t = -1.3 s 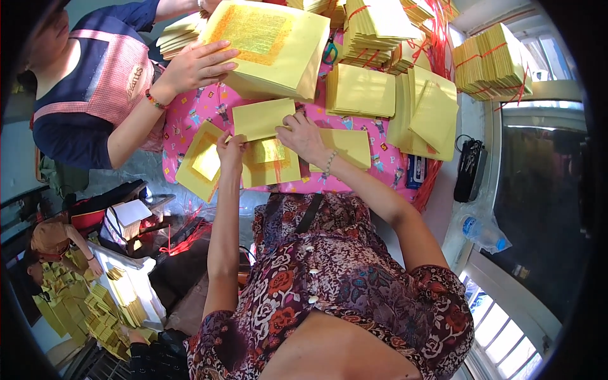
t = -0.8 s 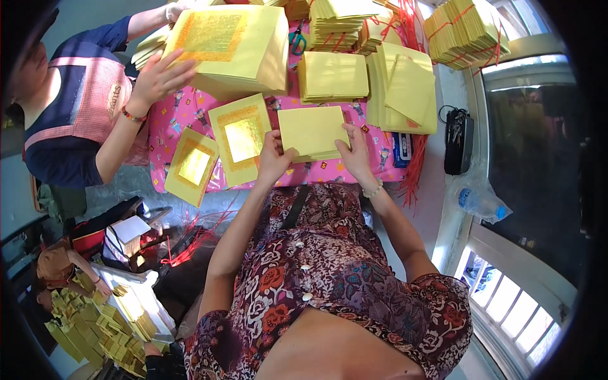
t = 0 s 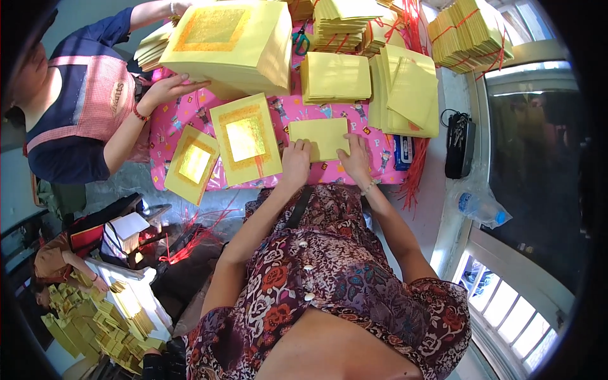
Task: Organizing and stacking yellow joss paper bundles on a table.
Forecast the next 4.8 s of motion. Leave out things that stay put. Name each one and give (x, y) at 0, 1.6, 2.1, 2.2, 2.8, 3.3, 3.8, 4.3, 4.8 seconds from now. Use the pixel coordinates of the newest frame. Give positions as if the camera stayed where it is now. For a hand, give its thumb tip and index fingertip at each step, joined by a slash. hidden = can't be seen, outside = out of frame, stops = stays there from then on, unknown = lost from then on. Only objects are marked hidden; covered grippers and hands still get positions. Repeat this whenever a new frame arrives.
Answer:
yellow joss paper packet with gold foil: (245, 139) (250, 136) (249, 136) (249, 136) (247, 135) (241, 121) stops
left hand: (303, 157)/(307, 144) (257, 176)/(255, 174) (257, 175)/(254, 175) (257, 175)/(254, 174) (248, 166)/(242, 156) (270, 149)/(258, 123) (272, 147)/(258, 122) (273, 145)/(258, 121) (277, 145)/(260, 121)
right hand: (340, 153)/(347, 136) (275, 169)/(280, 166) (274, 169)/(279, 167) (274, 169)/(279, 166) (272, 157)/(275, 152) (257, 109)/(258, 99) (253, 108)/(238, 97) (250, 110)/(240, 101) (248, 108)/(237, 99)

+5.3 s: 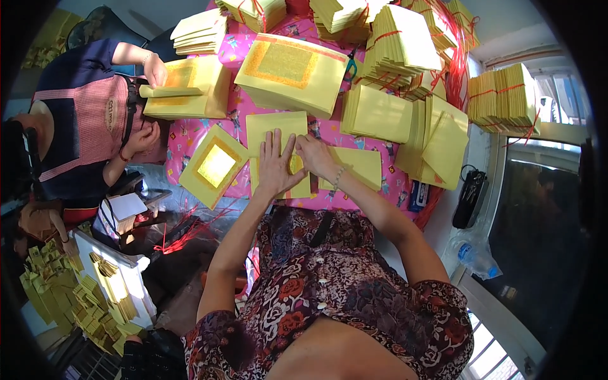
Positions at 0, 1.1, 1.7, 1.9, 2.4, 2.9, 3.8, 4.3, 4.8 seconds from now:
yellow joss paper packet with gold foil: (277, 133) (279, 132) (316, 149) (348, 164) (349, 168) stops
yellow joss paper packet with gold foil: (286, 179) (286, 179) (286, 179) (286, 179) (286, 179) (286, 179) (279, 150) stops
left hand: (305, 170)/(292, 134) (276, 161)/(264, 137) (278, 155)/(277, 140) (315, 171)/(314, 154) (323, 174)/(318, 148) (284, 182)/(283, 167) (279, 190)/(275, 186) (279, 188)/(274, 185) (287, 190)/(283, 170)
right hand: (298, 151)/(301, 145) (289, 156)/(294, 147) (335, 154)/(341, 138) (366, 169)/(373, 156) (365, 177)/(368, 165) (350, 168)/(352, 158) (295, 189)/(300, 186) (295, 189)/(301, 185) (296, 162)/(299, 157)

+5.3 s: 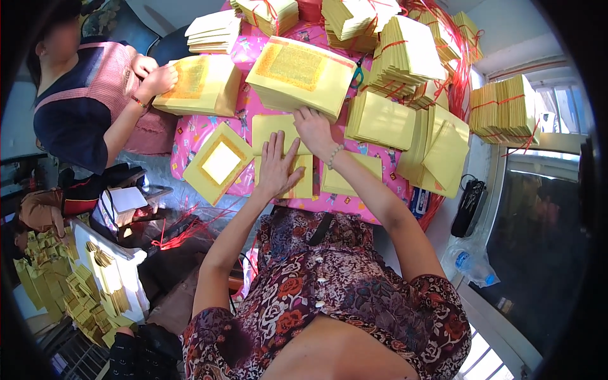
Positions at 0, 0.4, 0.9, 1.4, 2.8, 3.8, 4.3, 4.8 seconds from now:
yellow joss paper packet with gold foil: (282, 135) (282, 135) (282, 135) (282, 136) (285, 136) (285, 133) (352, 164) (352, 172)
left hand: (302, 168)/(298, 139) (302, 170)/(297, 143) (302, 169)/(297, 143) (304, 171)/(297, 142) (287, 178)/(279, 145) (254, 138)/(250, 131) (320, 169)/(321, 155) (325, 173)/(323, 150)
right hand: (296, 126)/(297, 115) (290, 127)/(286, 116) (290, 131)/(282, 114) (290, 136)/(281, 115) (298, 157)/(304, 152) (294, 149)/(299, 144) (369, 177)/(375, 164) (366, 184)/(372, 174)

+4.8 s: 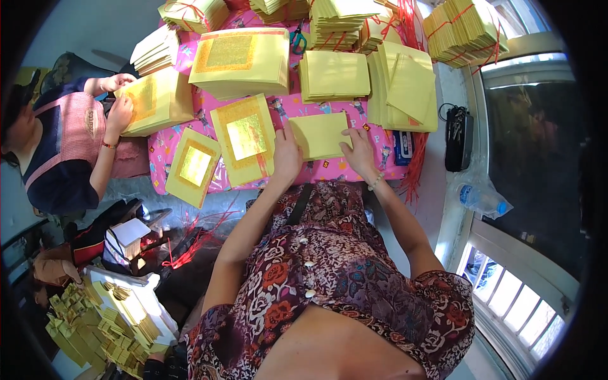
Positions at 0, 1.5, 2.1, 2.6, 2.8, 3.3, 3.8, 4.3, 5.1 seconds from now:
yellow joss paper packet with gold foil: (245, 138) (236, 136) (237, 136) (232, 132) (225, 130) (224, 122) (232, 120) stops
left hand: (297, 145)/(288, 123) (261, 177)/(256, 176) (261, 176)/(256, 176) (256, 170)/(250, 161) (258, 171)/(251, 156) (275, 150)/(262, 124) unknown
right hand: (343, 144)/(346, 133) (277, 171)/(281, 166) (275, 171)/(282, 165) (271, 159)/(276, 155) (264, 136)/(271, 132) (255, 109)/(252, 101) (252, 113)/(243, 102) (248, 110)/(245, 104) (269, 137)/(269, 131)

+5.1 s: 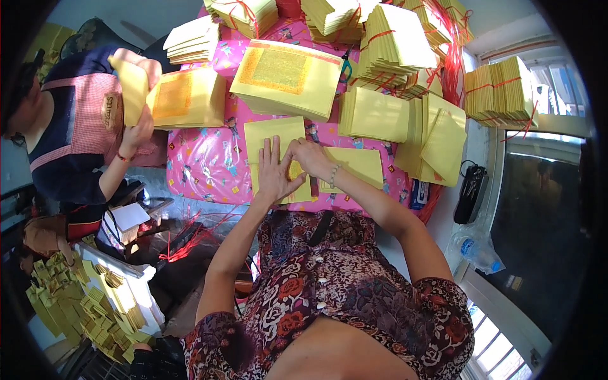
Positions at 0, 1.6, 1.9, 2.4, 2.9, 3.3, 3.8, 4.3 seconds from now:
yellow joss paper packet with gold foil: (275, 139) (316, 148) (347, 162) (345, 163) (350, 165) (348, 164) stops
left hand: (303, 176)/(291, 144) (281, 152)/(280, 136) (319, 164)/(316, 148) (339, 185)/(346, 168) (337, 180)/(340, 167) stops
right hand: (296, 159)/(296, 153) (339, 158)/(343, 147) (366, 169)/(371, 160) (358, 171)/(362, 167) (360, 188)/(360, 182) (361, 186)/(356, 176) stops

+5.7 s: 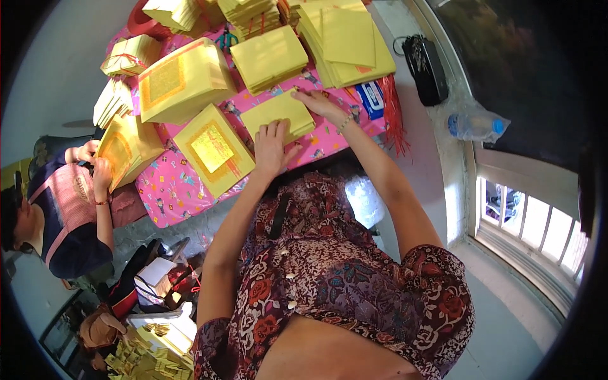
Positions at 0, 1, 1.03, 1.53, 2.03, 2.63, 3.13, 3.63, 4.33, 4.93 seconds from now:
yellow joss paper packet with gold foil: (277, 119) (277, 136) (277, 136) (272, 153) (272, 153) (272, 153) (272, 153) hidden hidden hidden
thick stack of folded yellow joss paper: (270, 58) (270, 58) (270, 58) (270, 58) (277, 60) (282, 65) (278, 75) (253, 127) (240, 129) (242, 129)
left hand: (296, 148)/(286, 120) (272, 140)/(258, 142) (274, 139)/(259, 141) (289, 146)/(249, 128) (282, 80)/(284, 78) (295, 85)/(292, 80) (290, 101)/(275, 88) (230, 121)/(250, 102) (220, 127)/(244, 105) (218, 127)/(244, 104)
right hand: (293, 94)/(297, 97) (307, 116)/(316, 95) (305, 109)/(311, 86) (286, 54)/(265, 34) (293, 59)/(272, 43) (303, 63)/(276, 38) (305, 81)/(280, 47) (268, 129)/(274, 88) (263, 125)/(255, 108) (263, 133)/(259, 109)

